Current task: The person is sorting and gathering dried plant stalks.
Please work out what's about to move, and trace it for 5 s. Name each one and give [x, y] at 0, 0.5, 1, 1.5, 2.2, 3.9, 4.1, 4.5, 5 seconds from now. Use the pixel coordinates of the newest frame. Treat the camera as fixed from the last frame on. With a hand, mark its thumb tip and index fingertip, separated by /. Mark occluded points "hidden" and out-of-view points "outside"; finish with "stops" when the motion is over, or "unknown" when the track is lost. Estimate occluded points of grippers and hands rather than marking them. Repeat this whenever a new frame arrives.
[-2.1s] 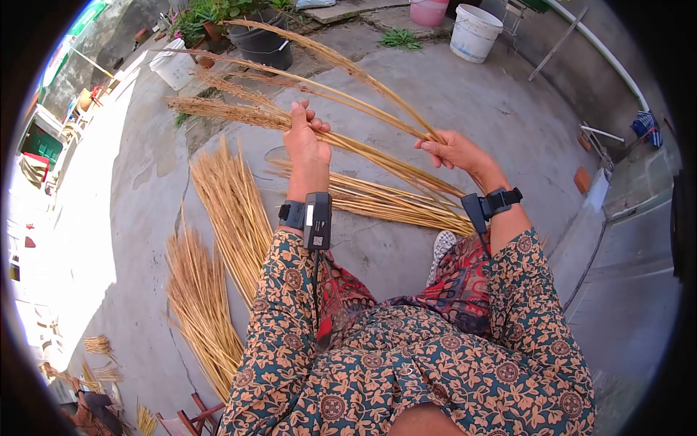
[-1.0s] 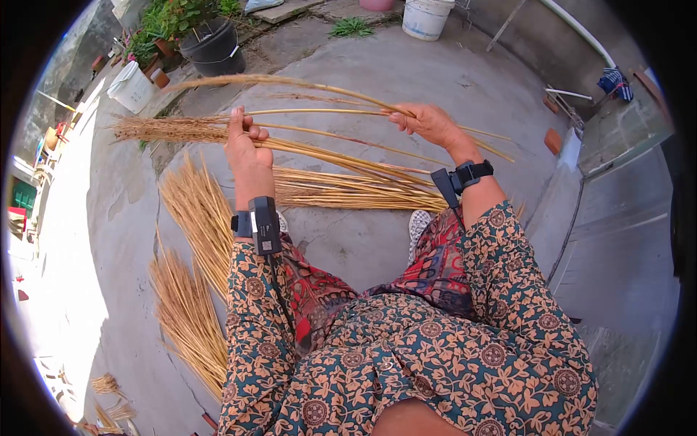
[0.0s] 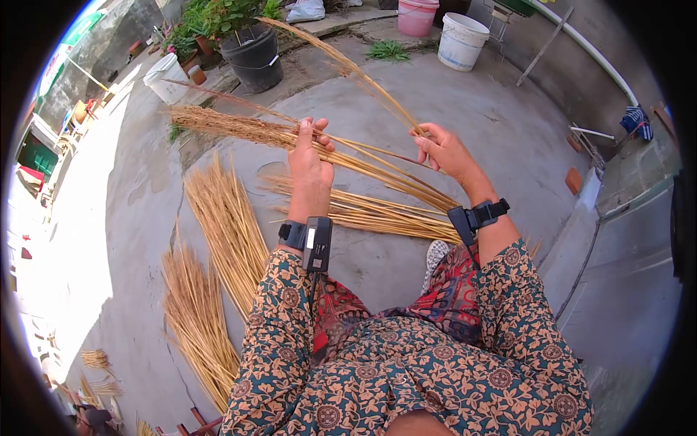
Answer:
bunch of dried stalks with brown plumes: [325, 154] [321, 143] [332, 154] [279, 170] [288, 166] hidden hidden [146, 301] [197, 330]
single long dried stalk: [414, 124] [368, 109] [407, 111] [475, 118] [507, 128] hidden hidden [416, 125] [389, 149]
left hand: [304, 121]/[311, 120] [317, 111]/[322, 113] [298, 123]/[306, 122] [244, 160]/[252, 156] [240, 161]/[249, 158] unknown
right hand: [417, 139]/[413, 138] [389, 125]/[391, 118] [426, 116]/[422, 107] [477, 127]/[477, 117] [500, 136]/[500, 131] unknown

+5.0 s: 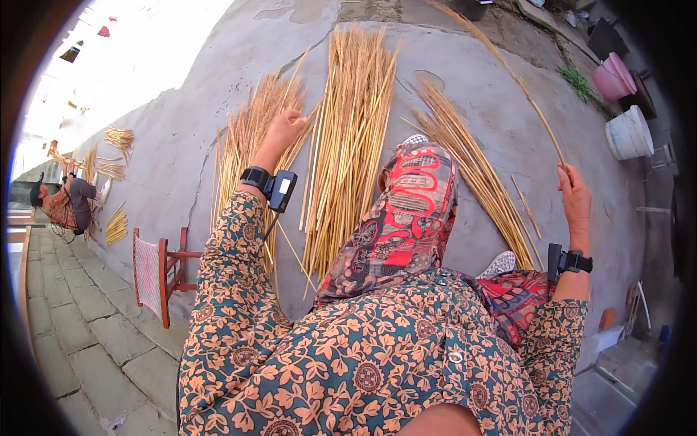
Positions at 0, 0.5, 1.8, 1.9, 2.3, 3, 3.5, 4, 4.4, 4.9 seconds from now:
single long dried stalk: [560, 156] [532, 120] [321, 106] [324, 105] hidden hidden hidden hidden hidden hidden
bundle of golden dried stalks: [481, 174] [481, 174] [481, 174] [481, 174] [481, 174] [481, 174] [482, 196] [481, 214] [487, 209] [532, 186]
left hand: [305, 120]/[296, 114] [521, 97]/[516, 102] [325, 108]/[328, 111] [329, 111]/[328, 113] [471, 32]/[470, 27] [530, 80]/[531, 78] [549, 97]/[550, 100] [558, 100]/[559, 103] [558, 99]/[560, 103] [543, 100]/[546, 100]
right hand: [561, 171]/[562, 166] [558, 149]/[560, 140] [565, 162]/[566, 156] [567, 166]/[567, 160] [584, 194]/[585, 190] [517, 227]/[520, 220] [500, 209]/[510, 196] [491, 221]/[493, 217] [498, 214]/[500, 208] [530, 197]/[532, 201]

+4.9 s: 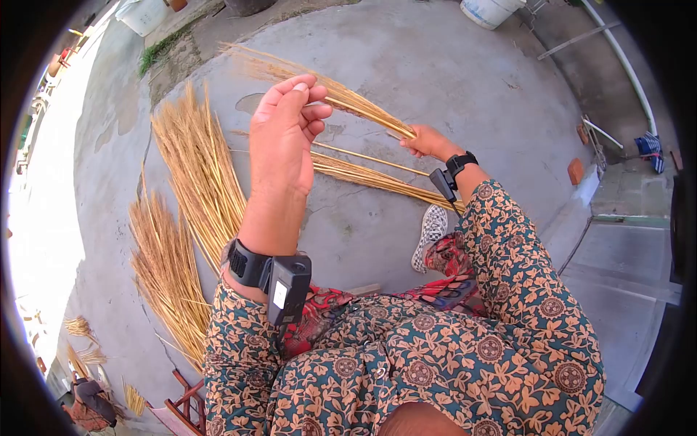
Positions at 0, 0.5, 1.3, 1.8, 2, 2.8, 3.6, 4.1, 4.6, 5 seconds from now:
bundle of golden dried stalks: [397, 126] [442, 108] [448, 113] [528, 102] [519, 103] [484, 87] [445, 97] [452, 65] [446, 79] [428, 99]
small bunch of dried stalks: hidden hidden [372, 78] [305, 76] [252, 75] [270, 77] [329, 65] [318, 80] [331, 88] [344, 81]
left hand: [301, 86]/[309, 79] [353, 84]/[353, 81] [358, 59]/[357, 65] [229, 65]/[236, 71] [202, 77]/[210, 80] [235, 55]/[246, 52] [324, 30]/[333, 29] [294, 28]/[303, 33] [331, 33]/[332, 39] [371, 41]/[367, 43]
right hand: [399, 142]/[405, 141] [435, 114]/[433, 127] [426, 102]/[421, 102] [517, 98]/[523, 89] [511, 101]/[518, 89] [463, 82]/[449, 92] [427, 96]/[418, 113] [436, 77]/[446, 72] [434, 75]/[418, 91] [421, 83]/[401, 97]

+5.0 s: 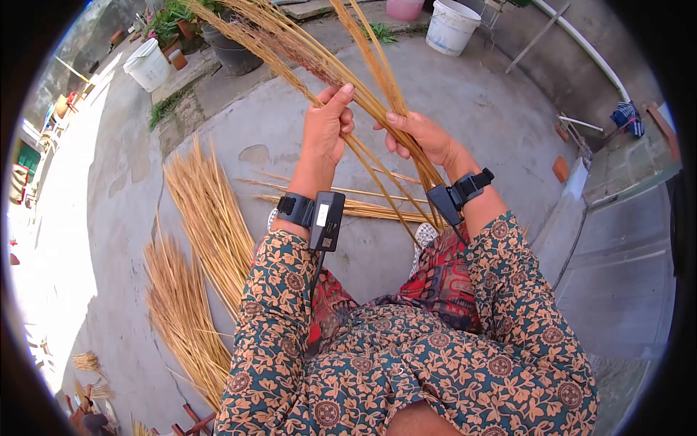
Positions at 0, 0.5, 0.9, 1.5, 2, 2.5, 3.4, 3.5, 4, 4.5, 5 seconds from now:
bundle of golden dried stalks: [392, 120] [396, 128] [378, 127] [374, 133] [376, 137] [376, 120] [375, 101] [387, 99] [414, 99] [458, 95] [475, 129]
small bunch of dried stalks: [332, 120] [337, 128] [341, 122] [328, 122] [329, 129] [340, 120] [342, 109] [347, 107] [364, 115] [300, 105] [262, 134]
left hand: [348, 86]/[347, 89] [349, 91]/[348, 94] [363, 92]/[361, 91] [347, 95]/[351, 97] [346, 92]/[350, 95] [360, 90]/[363, 92] [365, 83]/[366, 90] [370, 87]/[371, 91] [386, 105]/[396, 104] [305, 78]/[312, 85] [253, 93]/[260, 96]
right hand: [391, 114]/[379, 129] [395, 125]/[385, 130] [385, 129]/[374, 150] [410, 107]/[388, 114] [412, 102]/[414, 107] [381, 108]/[381, 107] [365, 126]/[364, 101] [372, 118]/[369, 103] [392, 89]/[387, 80] [451, 74]/[444, 71] [519, 120]/[515, 113]

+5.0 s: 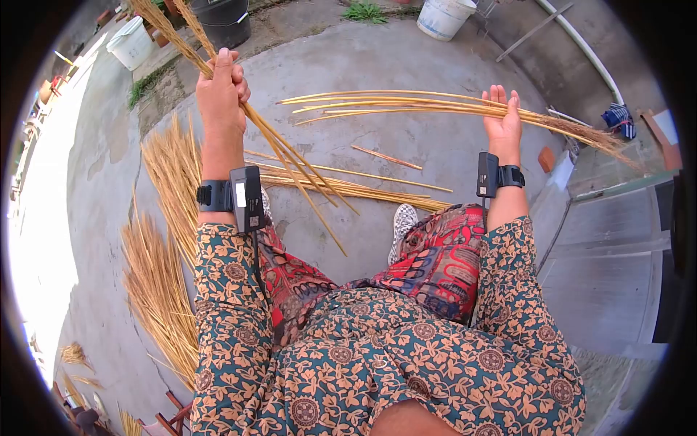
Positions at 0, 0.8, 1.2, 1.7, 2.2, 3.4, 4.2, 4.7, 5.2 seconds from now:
bundle of golden dried stalks: [468, 106] [462, 95] [489, 93] [515, 85] [442, 56] [360, 85] [371, 81] [370, 71] [371, 88]
small bunch of dried stalks: [234, 96] [247, 94] [253, 96] [260, 96] [269, 85] [314, 72] [278, 79] [290, 78] [296, 85]
left hand: [226, 52]/[235, 56] [247, 53]/[255, 57] [251, 51]/[258, 56] [258, 49]/[266, 55] [276, 42]/[278, 49] [336, 38]/[335, 41] [274, 37]/[278, 49] [306, 40]/[299, 51] [308, 47]/[306, 53]
right hand: [516, 100]/[512, 93] [509, 90]/[509, 82] [510, 82]/[514, 74] [507, 69]/[508, 54] [441, 62]/[449, 52] [358, 117]/[363, 121] [376, 99]/[384, 98] [370, 87]/[382, 74] [376, 84]/[370, 100]

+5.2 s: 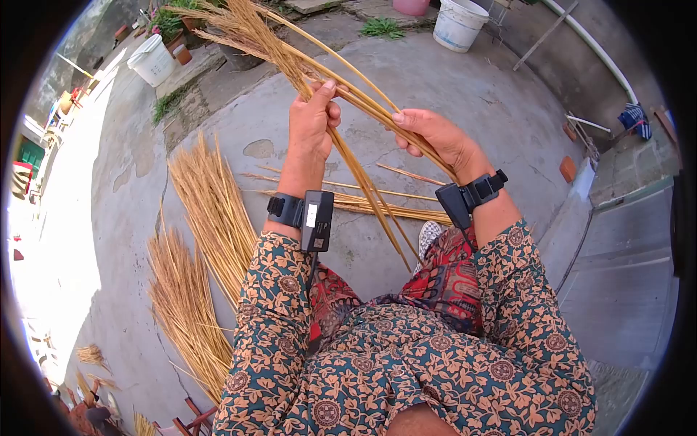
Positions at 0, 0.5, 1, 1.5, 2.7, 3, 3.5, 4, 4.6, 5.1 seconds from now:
bundle of golden dried stalks: [390, 120] [389, 108] [415, 100] [409, 101] [445, 91] [426, 103] [408, 103] [386, 104] [398, 107] [409, 112]
small bunch of dried stalks: [321, 118] [325, 115] [303, 117] [292, 117] [284, 135] [286, 132] [294, 124] [325, 120] [317, 131] [301, 132]
left hand: [330, 82]/[329, 87] [329, 79]/[327, 85] [295, 80]/[295, 84] [281, 82]/[288, 83] [236, 107]/[245, 102] [235, 100]/[248, 99] [266, 86]/[276, 85] [309, 74]/[307, 74] [273, 84]/[279, 81] [248, 93]/[255, 90]
right hand: [395, 117]/[390, 131] [395, 111]/[397, 128] [423, 108]/[419, 119] [417, 109]/[415, 125] [450, 103]/[451, 92] [431, 102]/[421, 112] [407, 105]/[404, 108] [379, 105]/[377, 95] [394, 113]/[393, 100] [410, 118]/[409, 107]

